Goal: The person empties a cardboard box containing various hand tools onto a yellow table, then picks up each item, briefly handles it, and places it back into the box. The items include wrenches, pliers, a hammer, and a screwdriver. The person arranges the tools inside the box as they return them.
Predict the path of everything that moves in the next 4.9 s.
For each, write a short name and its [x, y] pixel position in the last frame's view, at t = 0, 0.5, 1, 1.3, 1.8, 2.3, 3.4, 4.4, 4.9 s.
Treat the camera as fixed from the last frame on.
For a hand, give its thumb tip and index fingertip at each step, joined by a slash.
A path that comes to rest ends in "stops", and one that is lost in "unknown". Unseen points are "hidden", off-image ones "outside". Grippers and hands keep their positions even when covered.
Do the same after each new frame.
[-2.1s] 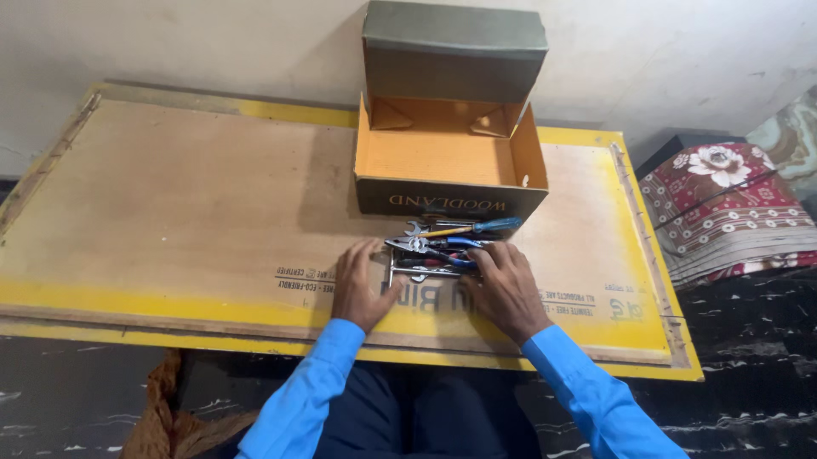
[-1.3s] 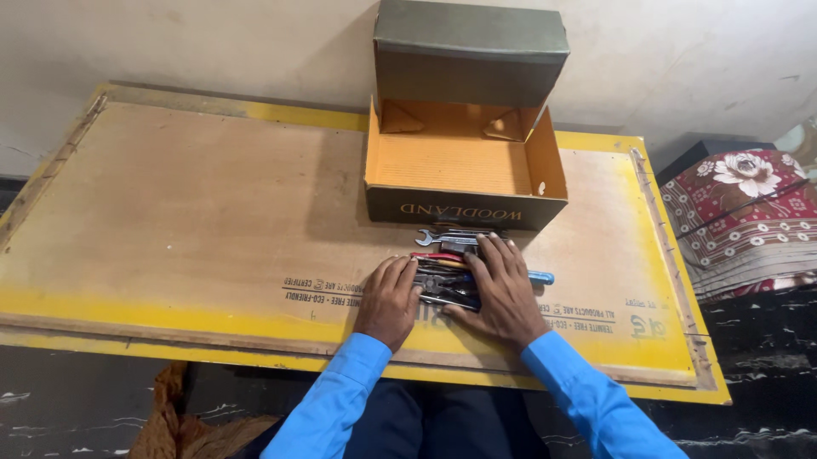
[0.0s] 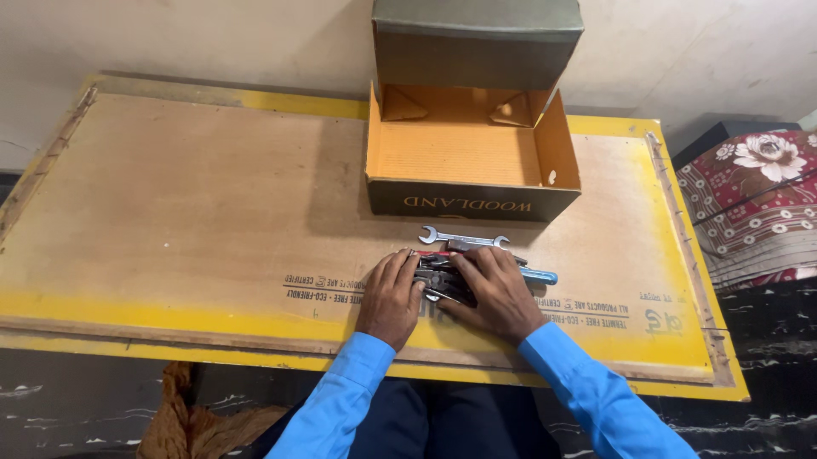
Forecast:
blue-handled screwdriver: [495, 268] [497, 268] [494, 266] [494, 266] [494, 266] [494, 266] [494, 264] [498, 239] [490, 222]
blue and black pliers: [452, 279] [449, 281] [456, 283] [456, 283] [457, 287] [462, 280] [479, 233] stops
red-handled pliers: [440, 255] [439, 257] [448, 264] [448, 264] [448, 264] [448, 264] [448, 264] [448, 264] [457, 269]
left hand: [421, 286]/[412, 253] [426, 289]/[411, 252] [419, 282]/[398, 242] [424, 286]/[400, 245] [416, 292]/[413, 270] [418, 291]/[412, 261] [421, 296]/[421, 259] [423, 296]/[421, 255] [422, 297]/[420, 273]
right hand: [443, 306]/[455, 253] [458, 305]/[457, 261] [476, 273]/[474, 261] [471, 252]/[473, 236] [463, 306]/[464, 274] [484, 301]/[484, 272] [467, 302]/[480, 260] [505, 247]/[493, 232] [472, 284]/[476, 257]

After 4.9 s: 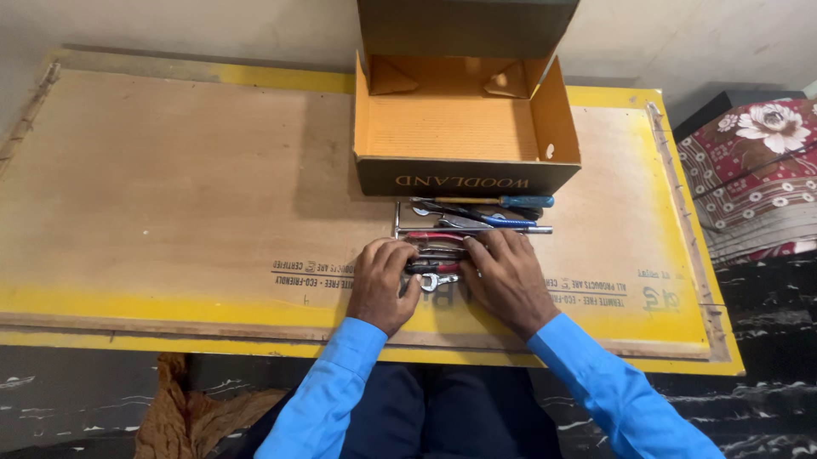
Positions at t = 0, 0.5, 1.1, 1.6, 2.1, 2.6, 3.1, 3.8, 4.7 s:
T-handle socket wrench: [472, 231] [472, 231] [468, 250] [471, 253] [465, 254] [463, 264] [456, 263] [457, 277] hidden
blue and black pliers: [474, 213] [474, 213] [474, 213] [474, 213] [474, 213] [474, 213] [472, 213] [459, 226] [460, 226]
red-handled pliers: [449, 254] [457, 262] [457, 274] [450, 289] [455, 296] [451, 289] stops
silver open-end wrench: hidden hidden [473, 239] [479, 242] [468, 241] [466, 252] [466, 252] [462, 266] [456, 261]
dark flat metal tool: [466, 223] [466, 223] [466, 223] [466, 223] [466, 223] [465, 223] [464, 224] [455, 247] [454, 245]
left hand: [416, 279]/[412, 255] [418, 283]/[409, 249] [419, 286]/[412, 244] [391, 278]/[411, 246] [436, 299]/[416, 250] [441, 310]/[418, 252] [442, 313]/[418, 250] [444, 319]/[418, 244] [439, 308]/[412, 242]
right hand: [467, 266]/[470, 238] [466, 289]/[479, 239] [467, 297]/[475, 258] [460, 317]/[461, 270] [449, 315]/[475, 244] [447, 283]/[476, 222] [455, 256]/[483, 211] [457, 236]/[479, 201] [454, 312]/[458, 254]

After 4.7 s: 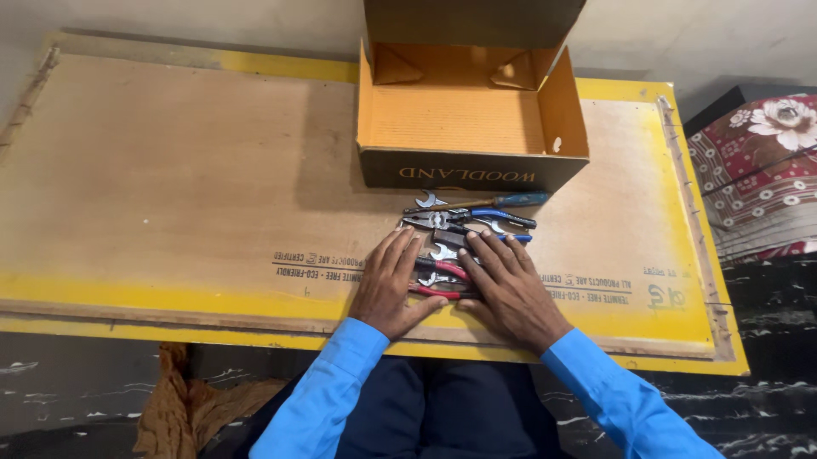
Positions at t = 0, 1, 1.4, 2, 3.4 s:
blue-handled screwdriver: [483, 203] [481, 207] [474, 209] [456, 207] [449, 199]
right hand: [457, 307]/[463, 249] [498, 247]/[507, 214] [477, 233]/[495, 205] [479, 234]/[490, 207] [507, 219]/[517, 209]

